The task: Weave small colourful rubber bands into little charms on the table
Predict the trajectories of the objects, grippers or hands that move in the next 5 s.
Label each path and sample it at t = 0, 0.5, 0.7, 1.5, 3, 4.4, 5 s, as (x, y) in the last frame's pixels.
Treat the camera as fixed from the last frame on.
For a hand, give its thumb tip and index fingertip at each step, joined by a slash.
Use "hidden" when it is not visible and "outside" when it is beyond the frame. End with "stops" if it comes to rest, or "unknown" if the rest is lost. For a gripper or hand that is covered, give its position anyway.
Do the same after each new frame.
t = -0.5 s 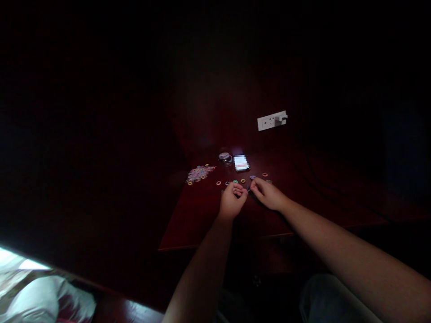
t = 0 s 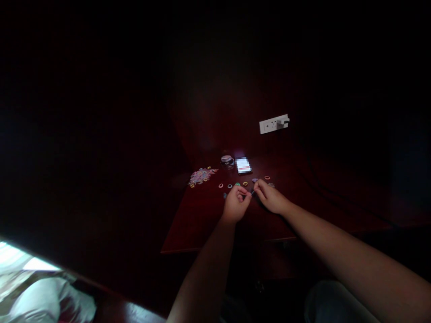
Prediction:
left hand: (251, 195)/(246, 193) (236, 191)/(233, 192) (217, 196)/(213, 194) (220, 195)/(218, 195) (220, 198)/(223, 193) (200, 181)/(200, 180) (200, 180)/(200, 182)

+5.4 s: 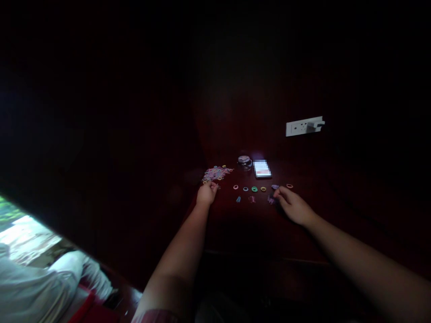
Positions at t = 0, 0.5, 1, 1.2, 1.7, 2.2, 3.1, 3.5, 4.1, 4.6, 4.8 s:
small pink-purple rubber bands: hidden hidden hidden hidden hidden hidden hidden hidden (218, 188) (268, 186) (275, 190)
left hand: (217, 187)/(217, 188) (215, 190)/(217, 190) (215, 191)/(215, 186) (214, 192)/(216, 186) (219, 193)/(221, 192) (221, 192)/(222, 194) (215, 188)/(217, 187) (217, 187)/(218, 187) (218, 188)/(217, 187) (265, 186)/(265, 184) (273, 192)/(274, 190)

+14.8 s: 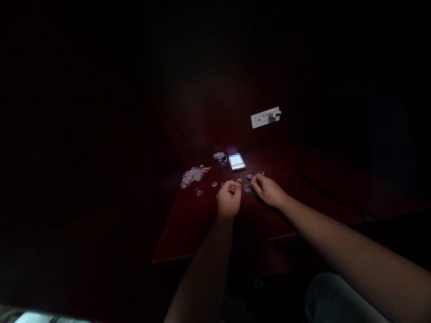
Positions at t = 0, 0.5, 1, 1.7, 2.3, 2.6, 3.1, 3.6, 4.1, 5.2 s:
small pink-purple rubber bands: hidden hidden hidden hidden (193, 185) (243, 183) (242, 185) (246, 186) (245, 186) (226, 189)
left hand: (239, 185)/(240, 187) (194, 193)/(194, 190) (195, 193)/(197, 194) (195, 190)/(196, 191) (194, 185)/(196, 187) (240, 182)/(241, 182) (238, 186)/(239, 185) (243, 188)/(244, 184) (242, 187)/(243, 187) (225, 190)/(227, 190)
right hand: (252, 182)/(252, 186) (249, 183)/(249, 185) (248, 186)/(248, 188) (259, 177)/(257, 179) (258, 176)/(255, 178) (249, 187)/(249, 187) stops

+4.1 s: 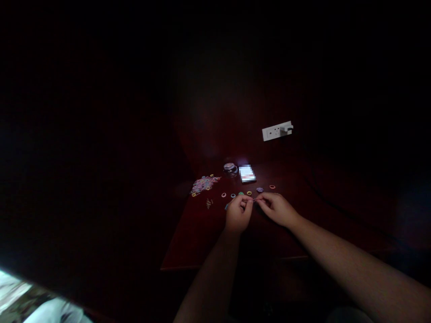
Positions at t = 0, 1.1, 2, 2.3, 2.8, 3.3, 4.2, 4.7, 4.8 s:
small pink-purple rubber bands: (255, 200) (235, 202) (251, 202) stops
left hand: (251, 201)/(253, 201) (234, 203)/(236, 202) (248, 202)/(250, 200) (250, 203)/(251, 201) (250, 203)/(251, 201) (249, 202)/(251, 203) (249, 203)/(250, 206) (252, 207)/(250, 197) (253, 207)/(251, 198)
right hand: (258, 201)/(256, 205) (261, 202)/(259, 200) (252, 209)/(252, 207) (254, 205)/(254, 208) (255, 205)/(255, 209) (254, 208)/(254, 210) (258, 203)/(258, 207) stops

